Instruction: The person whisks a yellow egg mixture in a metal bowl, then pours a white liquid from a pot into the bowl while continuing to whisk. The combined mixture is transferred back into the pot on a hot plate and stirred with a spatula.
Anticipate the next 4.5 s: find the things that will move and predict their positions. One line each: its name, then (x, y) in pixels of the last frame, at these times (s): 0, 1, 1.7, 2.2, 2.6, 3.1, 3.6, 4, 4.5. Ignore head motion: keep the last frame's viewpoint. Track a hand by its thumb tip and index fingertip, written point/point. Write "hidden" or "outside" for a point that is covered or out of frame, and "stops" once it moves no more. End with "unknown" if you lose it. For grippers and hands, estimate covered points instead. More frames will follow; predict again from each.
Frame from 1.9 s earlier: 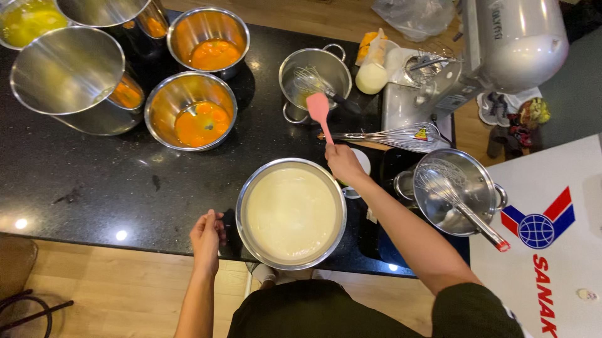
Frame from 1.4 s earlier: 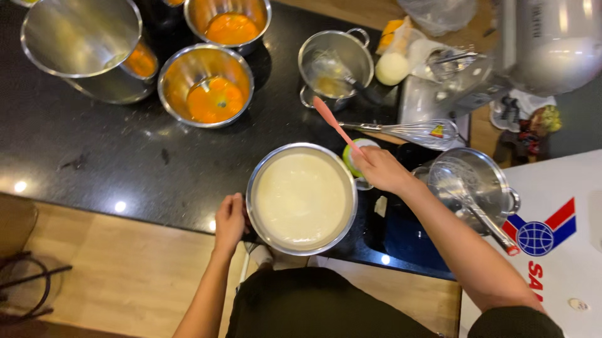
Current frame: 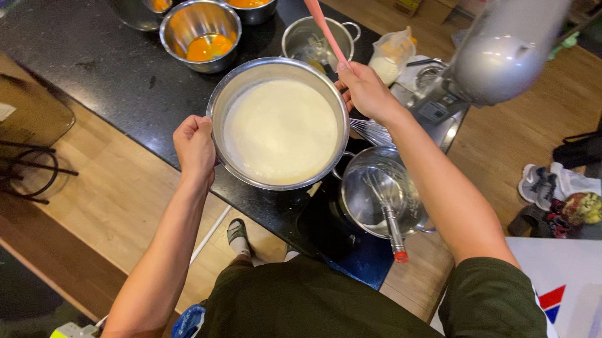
large steel mixing bowl: (277, 124) (326, 115) (348, 118) (354, 117) (358, 115) (361, 112) (371, 113) (384, 116) (401, 123)
pink silicone spatula: (325, 31) (403, 47) (430, 62) (435, 64) (438, 67) (438, 68) (440, 72) (447, 84) (483, 107)
left hand: (206, 116)/(213, 129) (254, 99)/(256, 121) (277, 100)/(278, 124) (286, 98)/(284, 124) (292, 96)/(289, 122) (299, 93)/(295, 119) (321, 97)/(313, 122) (344, 104)/(333, 127) (365, 126)/(345, 146)
right hand: (341, 64)/(336, 80) (409, 74)/(390, 84) (434, 88)/(411, 95) (440, 91)/(415, 97) (442, 92)/(418, 97) (441, 94)/(418, 97) (441, 108)/(421, 105) (443, 122)/(432, 112) (464, 139)/(451, 125)

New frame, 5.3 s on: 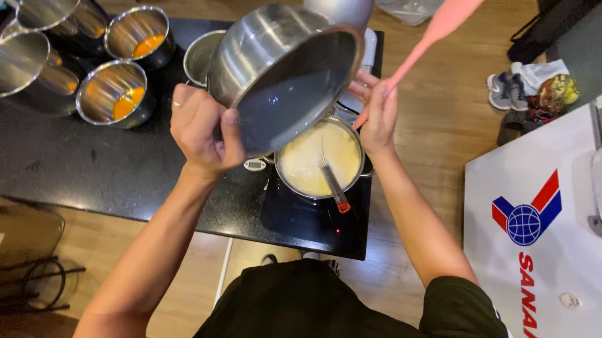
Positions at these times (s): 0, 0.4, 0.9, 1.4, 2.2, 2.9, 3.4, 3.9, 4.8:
large steel mixing bowl: (282, 80) (257, 91) (256, 115) (268, 114) (272, 114) (278, 115) (276, 114) (293, 120) (282, 113)
pink silicone spatula: (419, 52) (385, 90) (300, 64) (317, 111) (333, 57) (226, 153) (247, 121) (277, 110) (303, 95)
left hand: (233, 105)/(220, 123) (204, 92)/(202, 111) (212, 86)/(197, 109) (225, 99)/(210, 118) (224, 99)/(210, 120) (203, 101)/(198, 118) (195, 102)/(197, 118) (220, 105)/(215, 118) (214, 95)/(212, 110)
right hand: (382, 87)/(372, 75) (377, 126)/(386, 130) (346, 84)/(359, 81) (350, 128)/(360, 132) (361, 75)/(366, 76) (270, 144)/(260, 143) (290, 118)/(286, 108) (308, 108)/(310, 98) (334, 107)/(344, 110)

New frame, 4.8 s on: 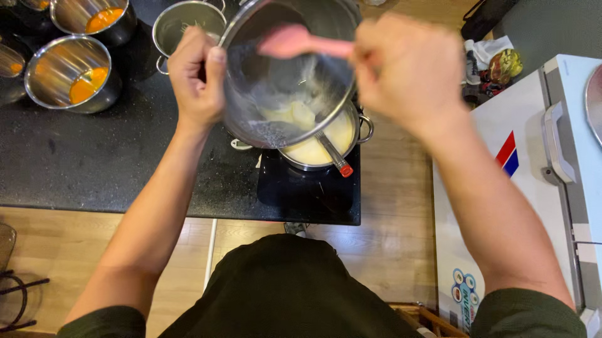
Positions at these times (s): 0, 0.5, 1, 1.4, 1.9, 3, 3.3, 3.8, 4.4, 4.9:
large steel mixing bowl: (290, 71) (302, 66) (304, 62) (310, 81) (309, 79) (300, 76) (306, 69) (301, 69) (303, 73) (286, 75)
pink silicone spatula: (318, 45) (315, 79) (275, 91) (356, 38) (331, 63) (348, 67) (325, 86) (348, 74) (313, 50) (311, 45)
left hand: (221, 49)/(214, 70) (239, 48)/(225, 68) (262, 66)/(244, 78) (266, 69)/(246, 82) (261, 66)/(242, 81) (266, 76)/(249, 90) (267, 85)/(247, 97) (262, 76)/(242, 90) (236, 40)/(225, 66) (240, 51)/(223, 71)
right hand: (349, 57)/(361, 58) (353, 85)/(361, 84) (306, 113)/(297, 96) (373, 46)/(386, 45) (359, 69)/(372, 74) (370, 80)/(379, 84) (353, 94)/(355, 89) (374, 92)/(379, 93) (349, 72)/(352, 76) (345, 69)/(357, 74)

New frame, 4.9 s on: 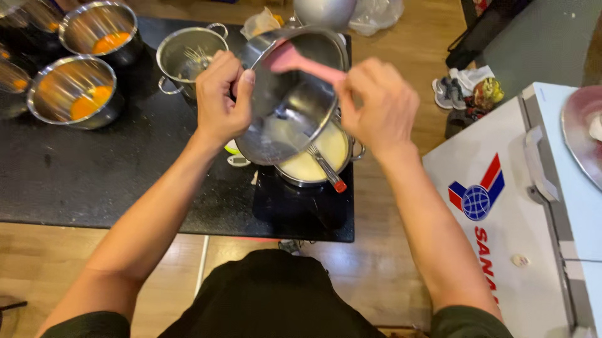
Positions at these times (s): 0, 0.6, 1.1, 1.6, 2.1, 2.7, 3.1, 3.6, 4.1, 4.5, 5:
large steel mixing bowl: (290, 94) (299, 83) (311, 80) (306, 83) (302, 84) (299, 81) (289, 78) (293, 79) (294, 84) (299, 83) (292, 83)
pink silicone spatula: (313, 68) (338, 96) (311, 118) (323, 105) (326, 119) (325, 107) (340, 139) (331, 128) (358, 129) (327, 150) (368, 142)
left hand: (249, 72)/(233, 90) (258, 94)/(241, 109) (271, 111)/(257, 119) (270, 116)/(257, 124) (270, 116)/(259, 123) (271, 115)/(260, 123) (269, 115)/(257, 123) (271, 114)/(258, 122) (261, 113)/(247, 124) (267, 112)/(255, 124) (247, 96)/(235, 112)
right hand: (343, 89)/(354, 94) (359, 114)/(368, 119) (332, 134)/(340, 132) (346, 117)/(350, 117) (353, 133)/(353, 132) (349, 124)/(347, 122) (359, 155)/(355, 143) (350, 147)/(348, 137) (387, 141)/(393, 138) (357, 157)/(368, 158) (391, 154)/(402, 155)

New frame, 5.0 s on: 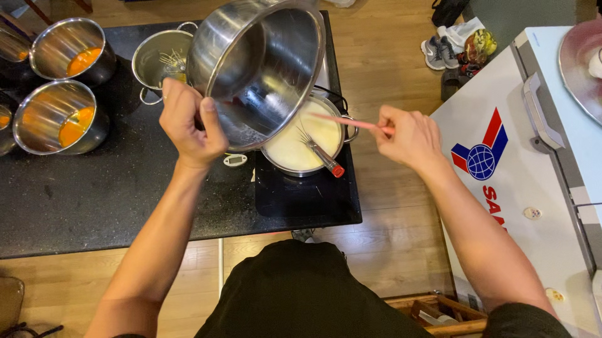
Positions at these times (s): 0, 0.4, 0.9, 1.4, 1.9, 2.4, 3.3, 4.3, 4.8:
large steel mixing bowl: (256, 73) (250, 68) (276, 71) (284, 76) (272, 69) (284, 74) (268, 69) (250, 73) (259, 73)
pink silicone spatula: (350, 122) (318, 134) (298, 100) (318, 110) (321, 139) (322, 126) (287, 97) (320, 116) (322, 126)
left hand: (210, 96)/(203, 114) (213, 100)/(206, 117) (244, 113)/(232, 128) (244, 111)/(234, 125) (240, 107)/(231, 120) (243, 105)/(233, 118) (242, 109)/(232, 124) (226, 99)/(216, 116) (232, 97)/(223, 112)
right hand: (375, 130)/(387, 130) (349, 139)/(359, 136) (323, 118)/(327, 112) (347, 113)/(359, 110) (352, 135)/(364, 130) (355, 126)/(358, 119) (308, 105)/(304, 98) (353, 120)/(361, 116) (352, 128)/(360, 129)

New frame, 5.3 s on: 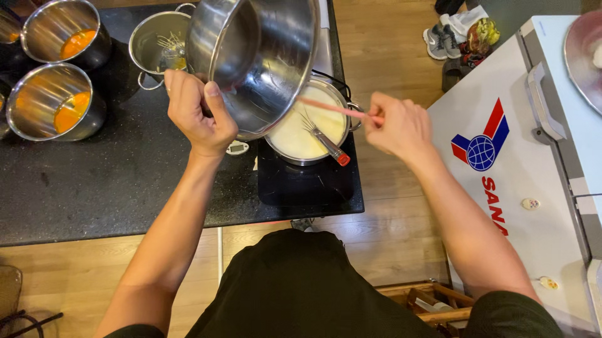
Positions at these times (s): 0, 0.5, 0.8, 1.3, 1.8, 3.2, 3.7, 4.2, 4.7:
large steel mixing bowl: (253, 62) (253, 59) (253, 55) (253, 66) (250, 66) (141, 159) (167, 163) (163, 152) (163, 152)
pink silicone spatula: (339, 110) (333, 124) (317, 133) (338, 108) (331, 98) (322, 158) (222, 174) (146, 173) (146, 173)
left hand: (213, 79)/(210, 99) (216, 77)/(213, 97) (215, 77)/(213, 97) (189, 60)/(182, 87) (207, 86)/(206, 109) (65, 183)/(81, 198) (90, 196)/(107, 194) (143, 212)/(147, 219) (253, 197)/(245, 188)
right hand: (368, 117)/(376, 115) (360, 128)/(372, 127) (350, 135)/(355, 130) (359, 114)/(367, 113) (349, 111)/(367, 112) (300, 181)/(307, 187) (173, 193)/(177, 191) (140, 208)/(142, 205) (300, 213)/(304, 211)

